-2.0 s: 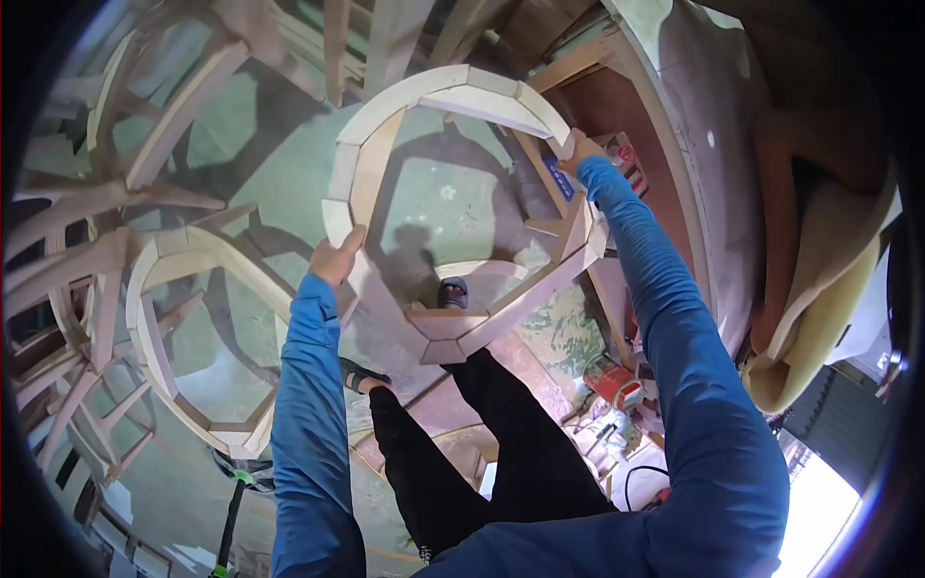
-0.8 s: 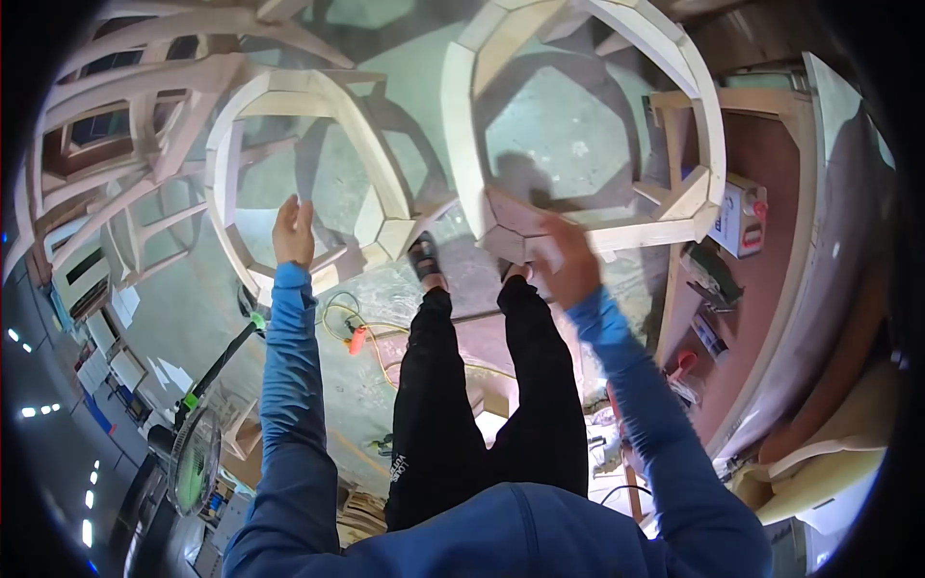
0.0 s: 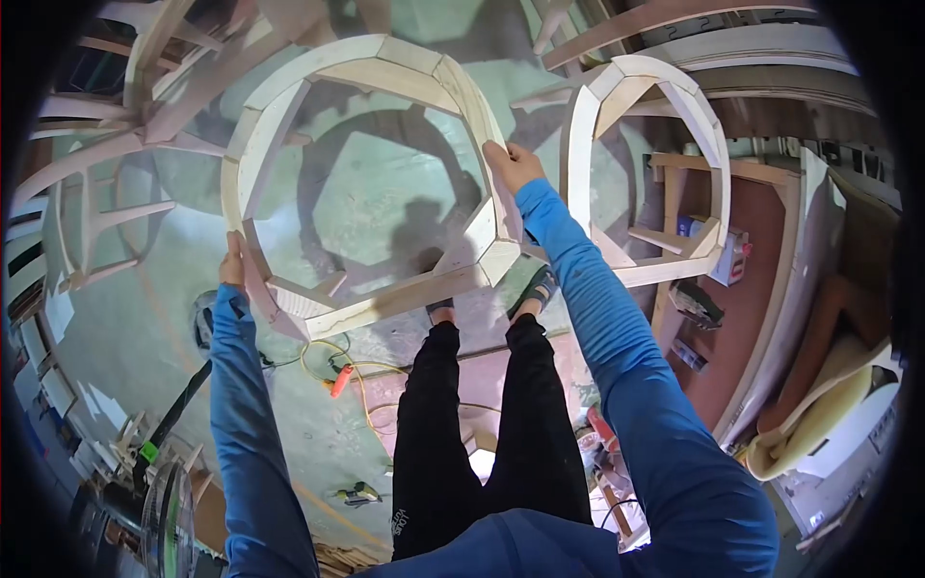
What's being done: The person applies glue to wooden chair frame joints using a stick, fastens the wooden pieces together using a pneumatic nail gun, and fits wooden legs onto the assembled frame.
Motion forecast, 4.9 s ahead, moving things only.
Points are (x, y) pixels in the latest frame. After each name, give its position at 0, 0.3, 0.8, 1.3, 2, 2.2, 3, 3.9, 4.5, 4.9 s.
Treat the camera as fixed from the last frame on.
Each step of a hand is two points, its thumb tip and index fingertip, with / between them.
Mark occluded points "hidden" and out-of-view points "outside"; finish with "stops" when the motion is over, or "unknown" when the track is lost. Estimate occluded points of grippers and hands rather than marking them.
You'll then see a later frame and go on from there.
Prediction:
round wooden chair frame: (373, 185) (381, 183) (384, 175) (400, 197) (400, 197) (400, 197) (400, 197) (400, 197) (400, 197) hidden
short curved wooden piece: (592, 274) (592, 274) (592, 274) (592, 274) (592, 274) (592, 274) (547, 358) (545, 401) stops
left hand: (230, 232)/(249, 244) (260, 240)/(264, 235) (269, 244)/(268, 241) (387, 271)/(363, 245) (405, 244)/(395, 238) (409, 238)/(400, 240) (404, 242)/(390, 231) (409, 471)/(420, 446) (590, 515)/(586, 514) unknown
right hand: (489, 146)/(496, 149) (510, 151)/(518, 153) (506, 153)/(526, 152) (516, 257)/(530, 231) (535, 360)/(538, 351) (554, 325)/(565, 315) (554, 370)/(546, 365) (467, 539)/(463, 530) (417, 533)/(414, 528) outside

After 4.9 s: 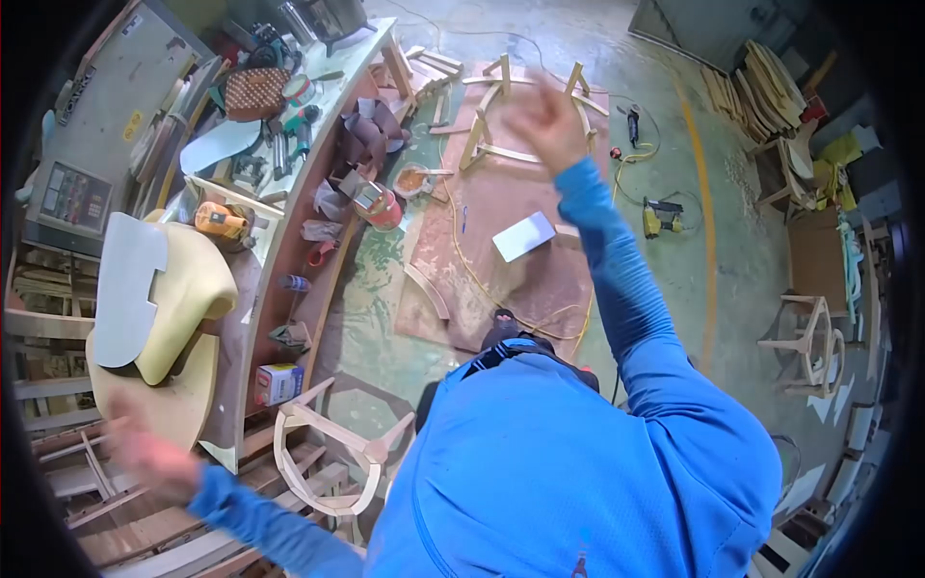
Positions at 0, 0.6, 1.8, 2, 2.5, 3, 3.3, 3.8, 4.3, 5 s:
left hand: (142, 419)/(144, 405) (114, 324)/(117, 308) (119, 284)/(117, 271) (201, 256)/(202, 244) (433, 188)/(436, 187) (499, 213)/(497, 217) (595, 140)/(590, 145) (679, 49)/(675, 50) (669, 84)/(667, 87) (595, 0)/outside

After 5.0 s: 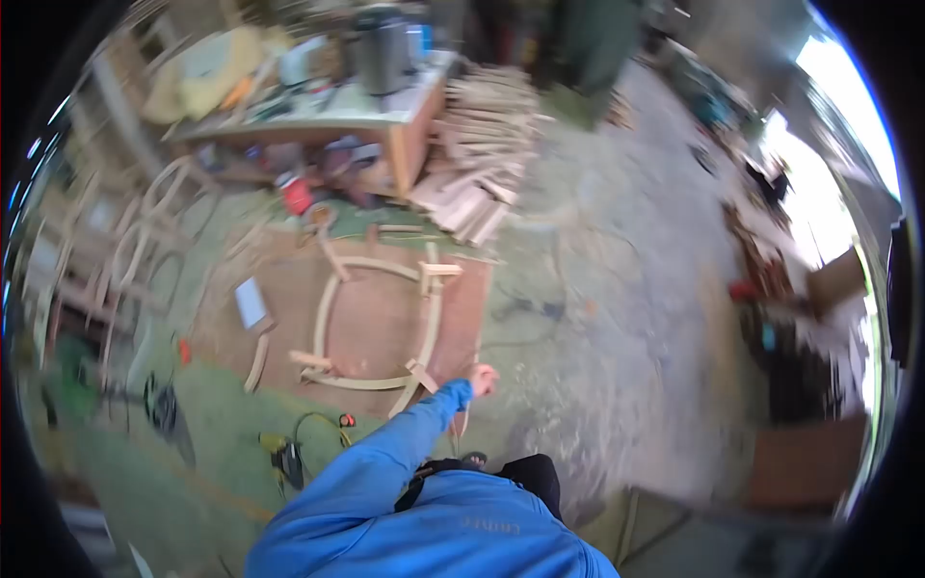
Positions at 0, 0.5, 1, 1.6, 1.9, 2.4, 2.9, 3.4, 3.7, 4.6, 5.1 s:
wooden chair leg: hidden (490, 158) (490, 158) (490, 158) (492, 158) (492, 150) (521, 191) (527, 204) (520, 213) (527, 270) (446, 287)
wooden chair leg: hidden hidden (482, 130) (482, 130) (482, 130) (482, 130) (482, 130) (464, 151) (456, 151) (408, 231) (397, 257)
left hand: (491, 376)/(495, 379) (449, 336)/(448, 342) (491, 227)/(491, 231) (500, 156)/(501, 156) (538, 173)/(535, 173) (524, 145)/(521, 151) (535, 192)/(538, 192) (545, 210)/(548, 211) (541, 216)/(542, 220) (548, 267)/(550, 266) (481, 278)/(473, 298)
right hand: (557, 539)/(558, 541) (663, 283)/(661, 280) (621, 182)/(619, 182) (559, 150)/(558, 150) (533, 157)/(529, 149) (537, 147)/(535, 151) (499, 168)/(494, 168) (491, 162)/(483, 153) (493, 159)/(487, 160) (427, 218)/(420, 222) (415, 255)/(410, 257)

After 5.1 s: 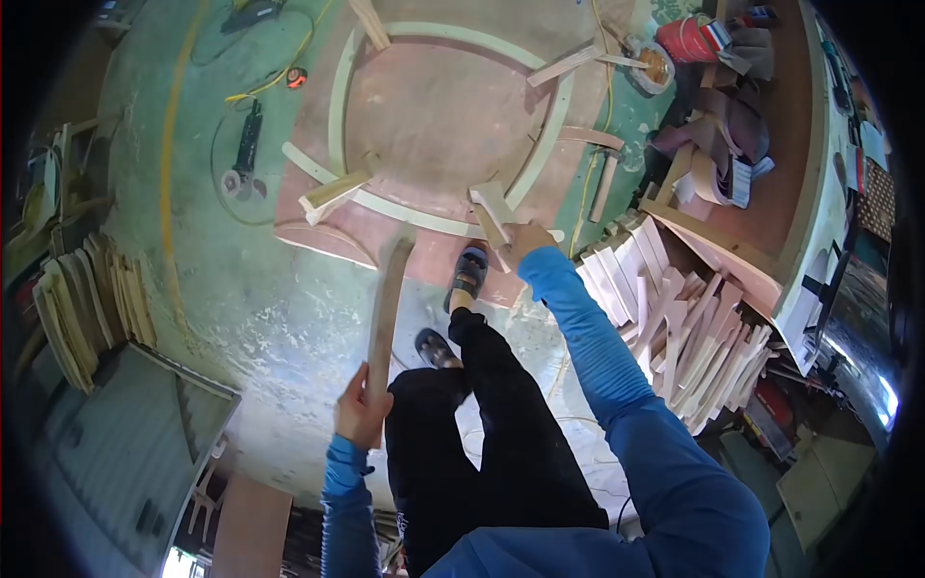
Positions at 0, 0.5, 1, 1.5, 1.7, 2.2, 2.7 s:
wooden chair leg: (384, 329) (333, 160) (346, 174) (344, 173) (345, 172) (346, 171) (361, 197)
wooden chair leg: (500, 214) (494, 209) (482, 208) (480, 207) (475, 206) (474, 204) (520, 252)
left hand: (386, 399)/(363, 367) (298, 204)/(309, 183) (328, 194)/(321, 190) (329, 201)/(326, 194) (329, 201)/(326, 195) (336, 198)/(331, 176) (387, 349)/(394, 340)
right hand: (504, 246)/(508, 230) (494, 252)/(503, 237) (483, 255)/(494, 228) (496, 244)/(498, 230) (493, 249)/(496, 234) (477, 250)/(500, 210) (486, 375)/(503, 359)

